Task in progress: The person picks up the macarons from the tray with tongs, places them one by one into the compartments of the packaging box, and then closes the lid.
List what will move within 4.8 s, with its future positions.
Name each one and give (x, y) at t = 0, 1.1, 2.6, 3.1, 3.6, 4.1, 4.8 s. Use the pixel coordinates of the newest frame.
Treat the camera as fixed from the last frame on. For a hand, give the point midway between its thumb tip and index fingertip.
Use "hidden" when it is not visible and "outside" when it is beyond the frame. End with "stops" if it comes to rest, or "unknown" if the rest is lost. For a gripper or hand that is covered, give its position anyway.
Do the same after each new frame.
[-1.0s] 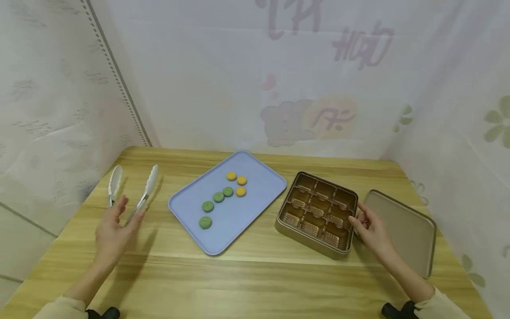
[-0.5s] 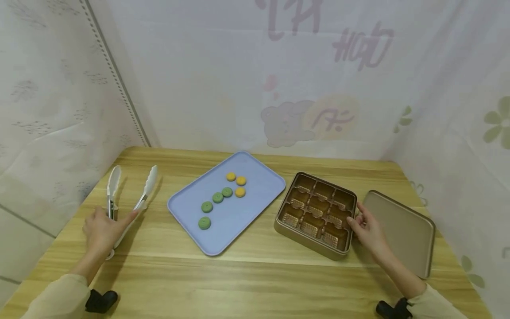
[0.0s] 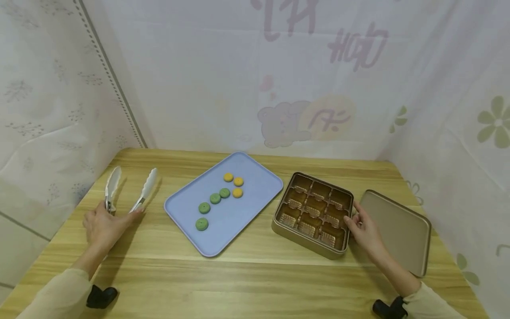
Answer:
white-tipped metal tongs: (122, 211) (153, 246) (156, 244) (173, 232) (225, 214) (250, 214) (256, 212)
green macaron: (202, 224) (202, 224) (202, 223) (218, 210) (267, 201) (288, 207) (292, 211)
left hand: (116, 210) (147, 247) (153, 247) (169, 234) (219, 217) (244, 217) (252, 214)

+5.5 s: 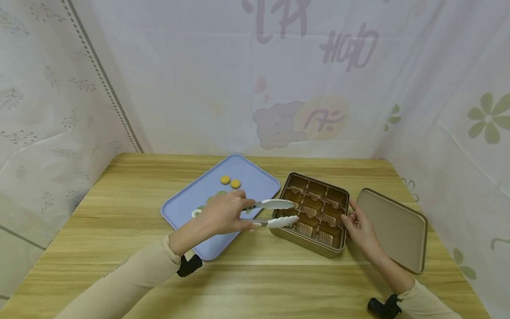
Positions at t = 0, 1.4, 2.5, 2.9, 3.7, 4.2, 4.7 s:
white-tipped metal tongs: (253, 214) (161, 231) (165, 229) (188, 223) (264, 219) (272, 219) (276, 220)
green macaron: (201, 211) (201, 211) (206, 207) (231, 200) (305, 214) (309, 220) (312, 222)
left hand: (249, 217) (155, 233) (160, 232) (184, 224) (258, 222) (268, 223) (271, 223)

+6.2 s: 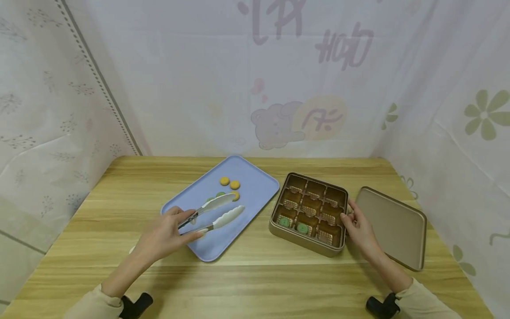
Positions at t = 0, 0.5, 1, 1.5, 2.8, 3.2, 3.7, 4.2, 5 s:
white-tipped metal tongs: (195, 222) (172, 223) (171, 222) (171, 221) (187, 217) (222, 204) (249, 199) (258, 201) (263, 198)
green macaron: (211, 202) (211, 202) (211, 202) (211, 201) (226, 196) (262, 187) (287, 189) (293, 194) (295, 196)
left hand: (192, 224) (168, 223) (167, 222) (168, 222) (182, 217) (216, 206) (245, 202) (253, 203) (257, 204)

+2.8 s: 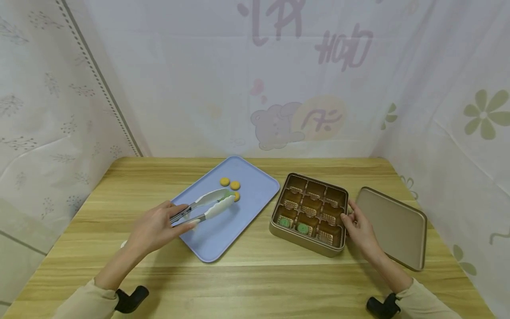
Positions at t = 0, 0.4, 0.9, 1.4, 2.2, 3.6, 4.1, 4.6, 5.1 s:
white-tipped metal tongs: (187, 217) (222, 204) (250, 200) (258, 201) (263, 199) (251, 201) (202, 209) (184, 214) (185, 213)
green macaron: (226, 197) (262, 187) (287, 189) (293, 194) (295, 196) (289, 205) stops
left hand: (183, 217) (216, 206) (245, 202) (253, 204) (258, 204) (246, 205) (198, 210) (178, 215) (180, 214)

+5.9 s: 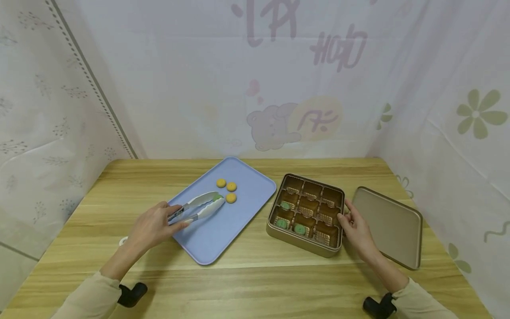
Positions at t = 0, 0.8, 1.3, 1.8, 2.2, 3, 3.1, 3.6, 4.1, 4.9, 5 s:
white-tipped metal tongs: (181, 215) (218, 202) (255, 202) (271, 206) (275, 208) (275, 209) (275, 209) (265, 207) (210, 210) (182, 204) (183, 204)
green macaron: (218, 198) (255, 185) (292, 191) (308, 201) (309, 204) (306, 208) stops
left hand: (176, 217) (212, 204) (250, 204) (268, 208) (272, 211) (271, 211) (271, 211) (260, 209) (208, 212) (177, 204) (177, 203)

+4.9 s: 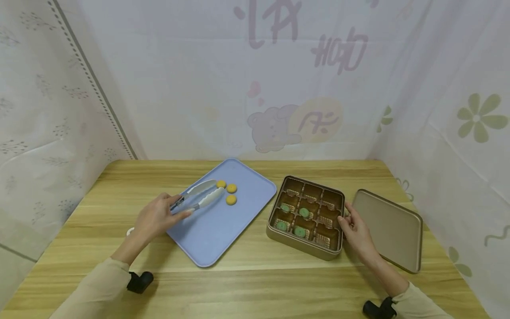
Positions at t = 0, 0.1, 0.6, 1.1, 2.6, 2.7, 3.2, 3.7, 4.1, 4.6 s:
white-tipped metal tongs: (182, 206) (183, 205) (186, 201) (187, 200) (225, 192) (233, 191) (254, 192) (261, 192) (264, 190) (265, 190)
yellow macaron: (222, 184) (222, 184) (221, 184) (220, 184) (262, 175) (269, 176) (289, 180) (294, 182) (296, 184) (294, 187)
left hand: (177, 206) (177, 204) (180, 201) (182, 199) (221, 194) (228, 194) (250, 193) (258, 194) stops

